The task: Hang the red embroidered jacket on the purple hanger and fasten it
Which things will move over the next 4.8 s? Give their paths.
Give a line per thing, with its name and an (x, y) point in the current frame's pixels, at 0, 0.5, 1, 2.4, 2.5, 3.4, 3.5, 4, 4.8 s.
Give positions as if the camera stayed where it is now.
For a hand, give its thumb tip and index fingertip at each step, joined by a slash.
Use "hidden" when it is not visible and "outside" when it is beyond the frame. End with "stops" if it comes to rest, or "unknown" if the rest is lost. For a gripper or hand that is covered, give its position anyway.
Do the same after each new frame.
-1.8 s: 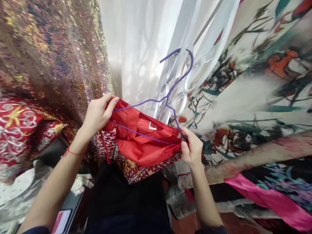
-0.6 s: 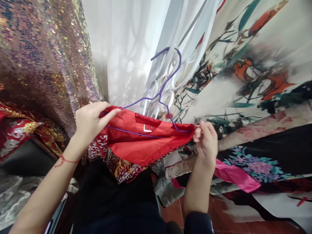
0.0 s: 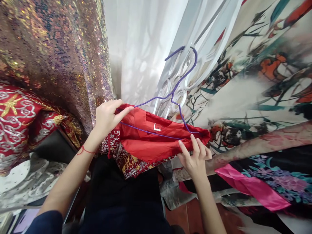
red embroidered skirt with drawstring: (149, 142) (149, 146) (150, 142) (148, 143) (146, 146) (166, 140) (163, 142) (157, 137) (151, 138)
left hand: (131, 108)/(124, 111) (112, 110)/(122, 100) (113, 122)/(123, 122) (125, 110)/(125, 111) (125, 111)/(125, 111) (136, 112)/(123, 120) (136, 113)/(122, 121) (136, 110)/(127, 119) (122, 95)/(119, 106)
right hand: (181, 150)/(176, 142) (140, 124)/(136, 128) (138, 111)/(138, 116) (127, 94)/(124, 72) (135, 102)/(129, 83) (146, 122)/(139, 118) (142, 135)/(135, 134) (164, 122)/(162, 121) (143, 116)/(144, 119)

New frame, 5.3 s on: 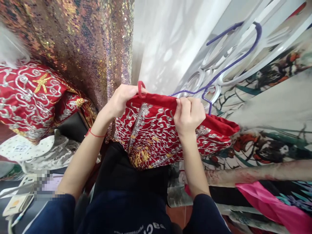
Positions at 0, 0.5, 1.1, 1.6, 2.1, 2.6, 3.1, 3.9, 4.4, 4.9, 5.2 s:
red embroidered skirt with drawstring: (163, 130) (173, 129) (172, 133) (171, 135) (173, 135) (176, 136) (175, 133) (176, 135) stops
left hand: (145, 88)/(147, 100) (157, 105)/(149, 101) (159, 107)/(150, 102) (159, 109)/(151, 102) (160, 110)/(152, 102) (157, 104)/(153, 99) (162, 91)/(160, 92) (164, 94)/(161, 96) stops
right hand: (175, 100)/(173, 100) (152, 130)/(152, 129) (135, 129)/(134, 132) (134, 130)/(134, 132) (133, 134)/(134, 136) (133, 134)/(133, 137) (135, 133)/(134, 135) (136, 131)/(136, 134) stops

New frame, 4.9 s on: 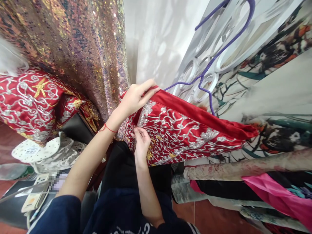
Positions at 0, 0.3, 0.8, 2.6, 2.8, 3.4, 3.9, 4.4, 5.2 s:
red embroidered skirt with drawstring: (175, 130) (175, 130) (174, 127) (174, 129) (177, 129) (169, 129) (160, 125) (159, 122) (158, 120)
left hand: (158, 90)/(156, 92) (158, 90)/(156, 93) (132, 135)/(129, 130) (136, 135)/(136, 136) (134, 127)/(132, 124) (134, 86)/(135, 85) (113, 63)/(113, 75) (121, 81)/(121, 94) (116, 90)/(119, 94)
right hand: (136, 128)/(136, 129) (135, 129)/(135, 129) (133, 129)/(133, 131) (138, 110)/(138, 113) (148, 119)/(146, 124) (232, 135)/(232, 138) (221, 128)/(220, 134) (228, 103)/(226, 110) (217, 111)/(218, 111)

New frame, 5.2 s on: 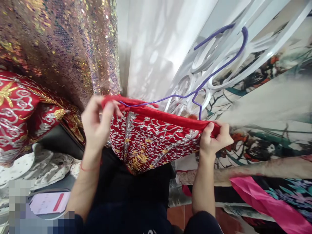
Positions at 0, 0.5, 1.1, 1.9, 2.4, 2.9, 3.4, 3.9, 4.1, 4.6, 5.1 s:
red embroidered skirt with drawstring: (156, 133) (158, 134) (156, 133) (163, 136) (163, 138) (164, 138) (166, 136) (167, 136) (164, 135) (165, 136) (166, 136)
left hand: (112, 104)/(115, 107) (136, 145)/(137, 148) (130, 131)/(115, 124) (129, 139)/(131, 140) (119, 142)/(123, 136) (114, 142)/(117, 139) (115, 142)/(117, 143) (120, 145)/(120, 150) (120, 146)/(119, 152) (119, 147)/(122, 150) (123, 149)/(123, 152)
right hand: (210, 124)/(210, 122) (211, 126)/(209, 124) (212, 130)/(211, 124) (134, 132)/(129, 133) (132, 139)/(131, 136) (133, 145)/(125, 141) (127, 155)/(120, 164) (126, 150)/(125, 138) (125, 158)/(121, 150) (121, 160)/(116, 163) (121, 139)/(127, 134)

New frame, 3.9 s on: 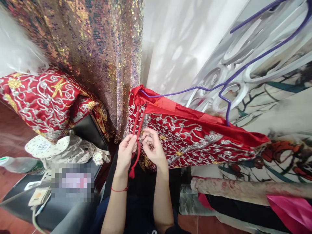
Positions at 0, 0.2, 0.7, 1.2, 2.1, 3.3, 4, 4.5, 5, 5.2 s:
red embroidered skirt with drawstring: (185, 133) (182, 132) (184, 133) (185, 134) (184, 133) (183, 131) (182, 133) (184, 135) (172, 140) (168, 137)
left hand: (137, 137)/(137, 142) (138, 137)/(136, 143) (137, 138)/(139, 142) (140, 140)/(139, 144) (140, 141)/(140, 146) (142, 130)/(141, 127) (143, 107)/(144, 108) (139, 92)/(139, 96) (126, 103)/(130, 101) (128, 95)/(132, 99)
right hand: (142, 143)/(142, 131) (140, 150)/(137, 142) (138, 151)/(133, 152) (139, 131)/(145, 128) (141, 130)/(142, 128) (148, 137)/(145, 140) (144, 116)/(141, 110) (160, 99)/(157, 105) (152, 119)/(151, 122) (152, 110)/(144, 108)

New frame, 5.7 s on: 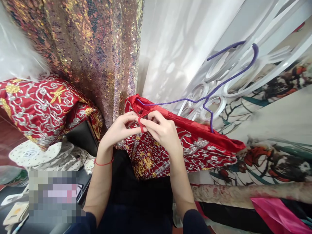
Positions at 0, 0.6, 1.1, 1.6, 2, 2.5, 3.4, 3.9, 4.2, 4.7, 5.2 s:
red embroidered skirt with drawstring: (166, 148) (166, 147) (167, 147) (166, 147) (170, 153) stops
red and gold embroidered jacket: (48, 110) (48, 110) (48, 110) (48, 110) (48, 110) (37, 113) (101, 155) (89, 149) (112, 122) (121, 140) (122, 136)
left hand: (148, 130)/(142, 129) (130, 104)/(128, 106) (123, 99)/(124, 100) (131, 103)/(133, 92) (113, 113)/(115, 111) (71, 133)/(74, 131) (74, 134)/(81, 135) (70, 125)/(82, 117) (93, 120)/(101, 116) (150, 135)/(131, 109) (124, 135)/(125, 135)
right hand: (145, 123)/(138, 123) (163, 117)/(159, 116) (167, 120)/(164, 118) (168, 124)/(164, 121) (162, 124)/(159, 122) (64, 129)/(43, 123) (111, 121)/(112, 117) unknown

